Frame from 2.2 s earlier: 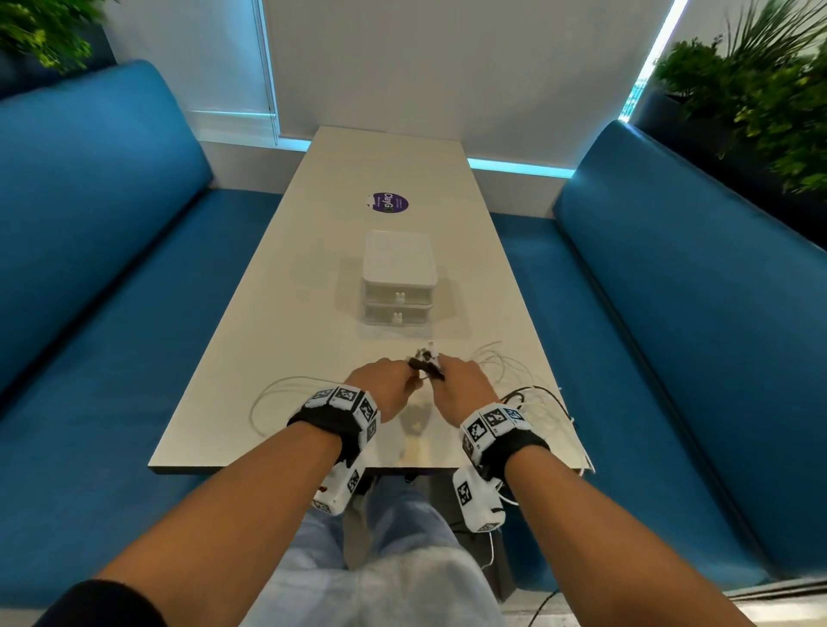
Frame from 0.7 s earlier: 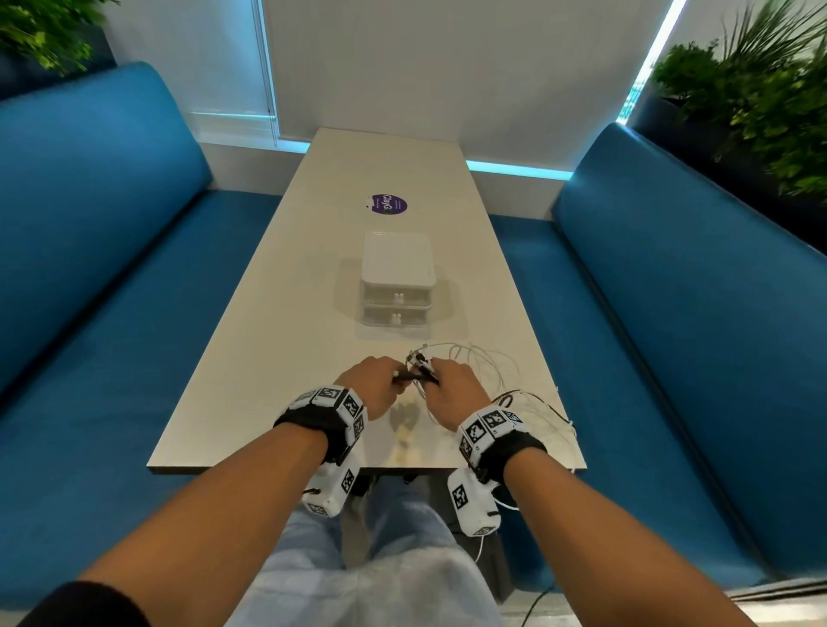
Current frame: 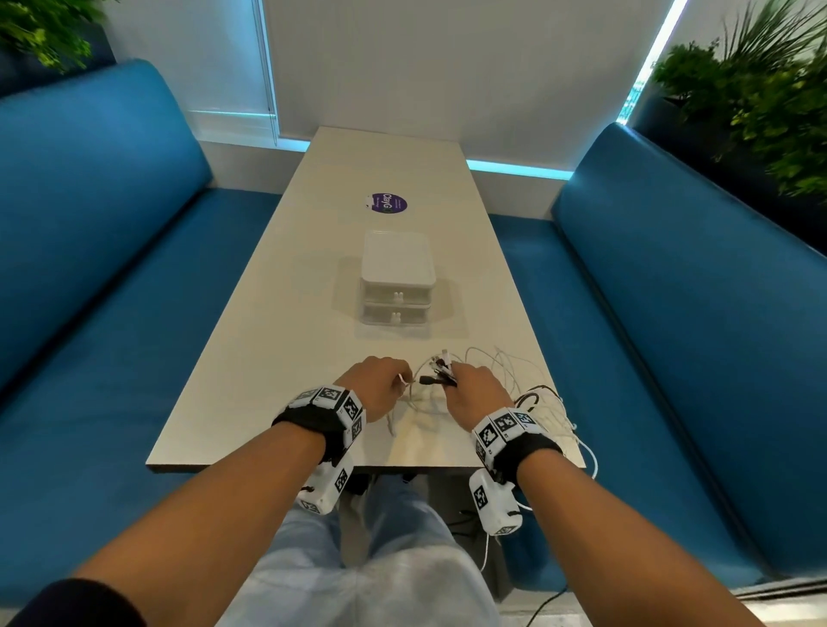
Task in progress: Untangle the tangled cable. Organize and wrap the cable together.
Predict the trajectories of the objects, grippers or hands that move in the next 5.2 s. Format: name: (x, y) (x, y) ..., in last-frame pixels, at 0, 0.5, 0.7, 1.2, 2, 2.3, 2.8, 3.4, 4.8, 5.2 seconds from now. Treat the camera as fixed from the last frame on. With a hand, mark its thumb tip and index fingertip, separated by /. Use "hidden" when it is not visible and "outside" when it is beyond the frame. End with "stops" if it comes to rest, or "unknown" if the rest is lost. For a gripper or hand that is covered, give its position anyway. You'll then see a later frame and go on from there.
bundle of black and white cables: (439, 374) (424, 372) (422, 371) (406, 370) (393, 359) (399, 342) (403, 358) (395, 346) (366, 374) (377, 368)
left hand: (399, 381)/(410, 383) (420, 339)/(421, 335) (427, 337)/(416, 354) (392, 335)/(383, 355) (389, 328)/(372, 354) (381, 318)/(363, 347) (402, 326)/(391, 356) (333, 265)/(346, 284) (317, 280)/(320, 299) (295, 271)/(300, 291)
right hand: (450, 383)/(451, 384) (424, 377)/(424, 380) (418, 374)/(421, 390) (402, 369)/(408, 386) (401, 366)/(413, 381) (408, 350)/(417, 364) (391, 369)/(394, 364) (416, 379)/(430, 366) (413, 413)/(406, 359) (466, 395)/(502, 398)

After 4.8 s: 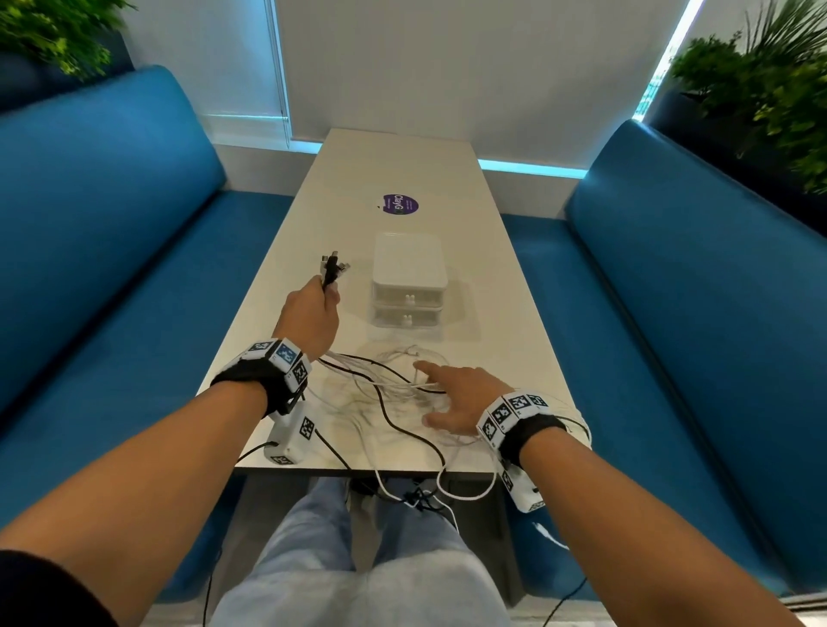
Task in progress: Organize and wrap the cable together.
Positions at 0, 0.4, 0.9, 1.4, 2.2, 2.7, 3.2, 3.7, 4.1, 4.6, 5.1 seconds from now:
bundle of black and white cables: (377, 378) (388, 372) (392, 367) (391, 370) (387, 359) (395, 350) (441, 374) (430, 360) (422, 335) (408, 332) (431, 348)
left hand: (329, 283)/(332, 302) (307, 274)/(312, 294) (332, 266)/(342, 283) (346, 284)/(350, 303) (363, 251)/(375, 275) (300, 236)/(317, 256) (354, 339)/(345, 339) (327, 349)/(318, 353) (300, 309)/(288, 321) (271, 305)/(261, 321) (276, 317)/(265, 336)
right hand: (424, 417)/(417, 362) (477, 399)/(515, 402) (444, 406)/(455, 344) (409, 414)/(426, 339) (401, 399)/(394, 397) (471, 400)/(480, 401) (533, 376)/(543, 382) (508, 386)/(516, 370) (531, 387)/(532, 390) (550, 373)/(537, 363) (600, 407)/(599, 393)

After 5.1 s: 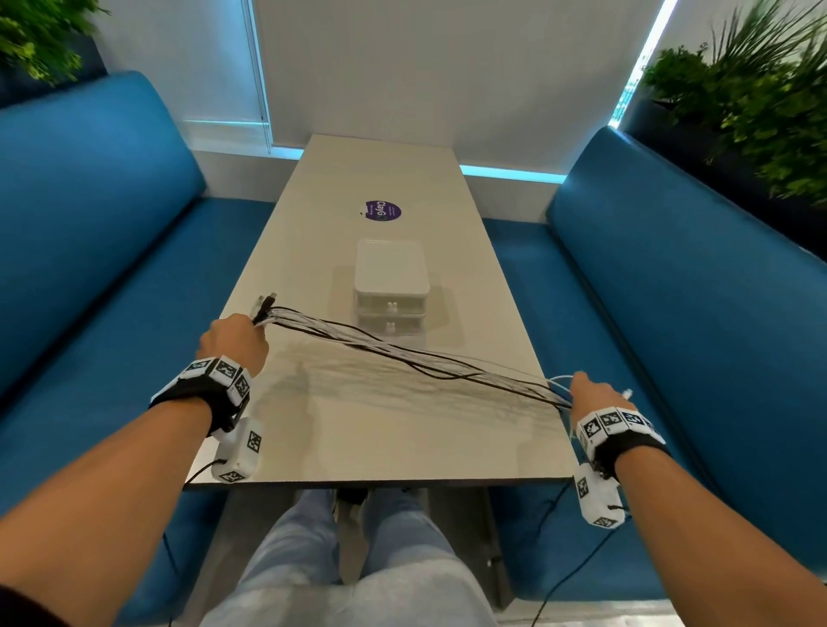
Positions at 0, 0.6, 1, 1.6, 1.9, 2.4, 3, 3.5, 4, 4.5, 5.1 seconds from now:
bundle of black and white cables: (413, 356) (422, 360) (427, 359) (447, 366) (442, 368) (372, 325) (349, 334) (354, 325) (398, 351) (413, 368) (426, 384)
left hand: (255, 328)/(244, 347) (269, 327)/(255, 345) (289, 331)/(278, 347) (329, 326)/(304, 337) (374, 326)/(335, 314) (380, 255)/(392, 264) (344, 232)/(342, 261) (312, 220)/(315, 252) (245, 233)/(260, 257) (235, 226)/(249, 250) (291, 252)/(280, 274)
right hand: (581, 410)/(580, 396) (561, 418)/(570, 380) (536, 409)/(529, 386) (570, 427)/(596, 393) (542, 408)/(563, 352) (336, 352)/(372, 275) (336, 348)/(347, 324) (350, 345)/(358, 345) (528, 391)/(543, 403) (598, 436)/(599, 445) (582, 433)/(613, 441)

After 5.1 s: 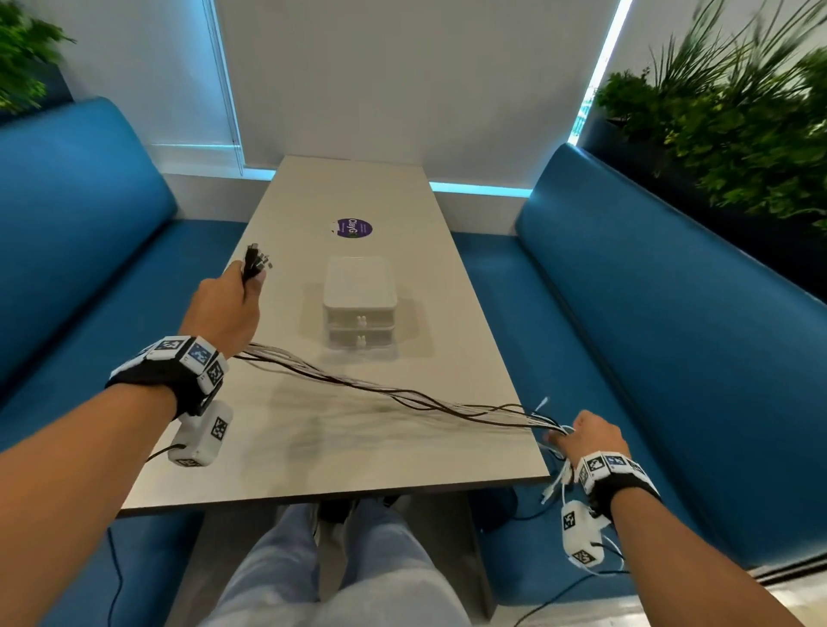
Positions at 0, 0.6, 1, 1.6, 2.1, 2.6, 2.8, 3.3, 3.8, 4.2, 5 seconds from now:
bundle of black and white cables: (394, 393) (398, 399) (398, 402) (333, 360) (308, 365) (335, 391) (350, 380) (358, 388) (358, 369) (342, 341) (326, 342)
left hand: (257, 270)/(247, 292) (271, 277)/(259, 300) (271, 279)/(263, 302) (323, 261)/(328, 280) (274, 264)/(285, 285) (330, 357)/(324, 373) (351, 360)/(337, 398) (348, 396)/(334, 406) (360, 372)/(337, 392) (304, 324)/(295, 341) (347, 336)/(335, 371)
right hand: (548, 434)/(577, 440) (540, 448)/(568, 454) (523, 422)/(547, 440) (324, 373)/(348, 309) (325, 392)/(332, 395) (353, 385)/(372, 400) (356, 374)/(376, 387) (370, 390)/(376, 393) (374, 377)/(385, 387) (387, 375)/(389, 389) (330, 390)/(328, 396)

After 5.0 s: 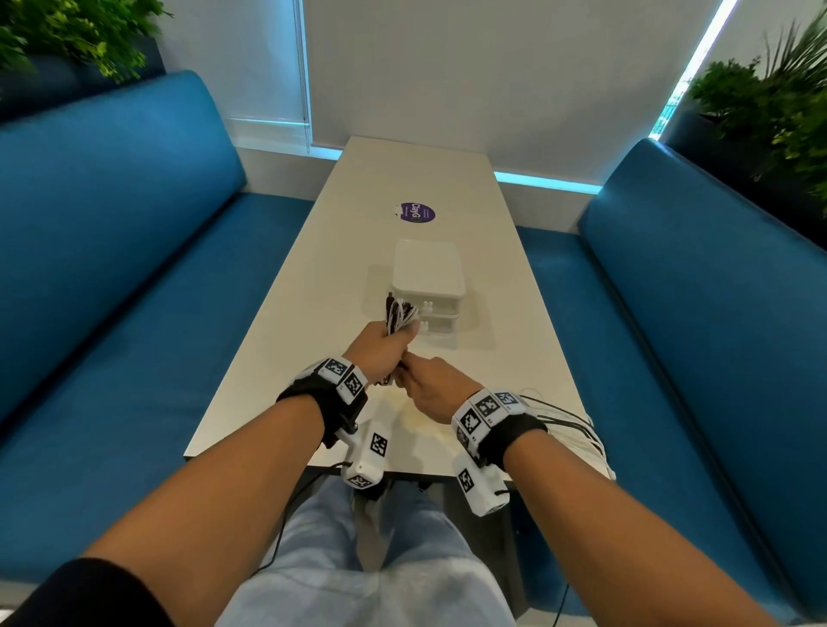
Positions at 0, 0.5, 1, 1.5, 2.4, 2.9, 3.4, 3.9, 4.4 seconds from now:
bundle of black and white cables: (399, 323) (381, 303) (409, 345) (411, 383) (415, 376) (397, 358) (391, 338) (412, 338) (369, 342)
left hand: (420, 320)/(405, 353) (398, 296)/(391, 320) (418, 333)/(399, 358) (410, 414)/(403, 395) (410, 383)/(395, 383) (377, 360)/(369, 362) (416, 349)/(377, 365) (418, 354)/(415, 360) (370, 326)/(374, 326)
right hand: (400, 371)/(396, 377) (414, 388)/(432, 393) (428, 399)/(442, 403) (427, 397)/(443, 398) (433, 384)/(449, 389) (441, 387)/(451, 387) (432, 381)/(440, 387) (401, 390)/(403, 387) (459, 375)/(462, 372)

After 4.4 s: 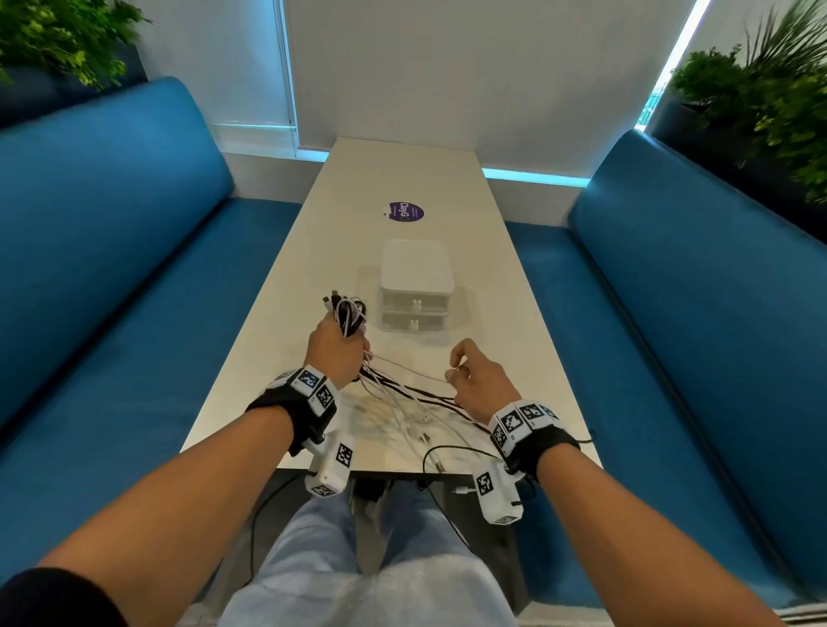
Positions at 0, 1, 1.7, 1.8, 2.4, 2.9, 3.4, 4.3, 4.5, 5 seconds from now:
bundle of black and white cables: (358, 343) (354, 333) (399, 326) (395, 328) (394, 346) (415, 387) (418, 381) (406, 367) (408, 367) (398, 368)
left hand: (358, 326)/(362, 326) (354, 324)/(355, 320) (413, 327)/(404, 334) (409, 329)/(400, 339) (405, 357)/(388, 363) (414, 426)/(414, 405) (395, 385)/(403, 384) (376, 363)/(386, 360) (377, 364)/(387, 362) (394, 381)/(378, 370)
right hand: (449, 372)/(451, 369) (479, 378)/(468, 352) (386, 407)/(380, 413) (389, 411)/(384, 412) (412, 413)/(435, 419) (414, 413)/(442, 423) (421, 414)/(425, 398) (450, 393)/(435, 379) (475, 401)/(459, 393) (468, 399)/(452, 395)

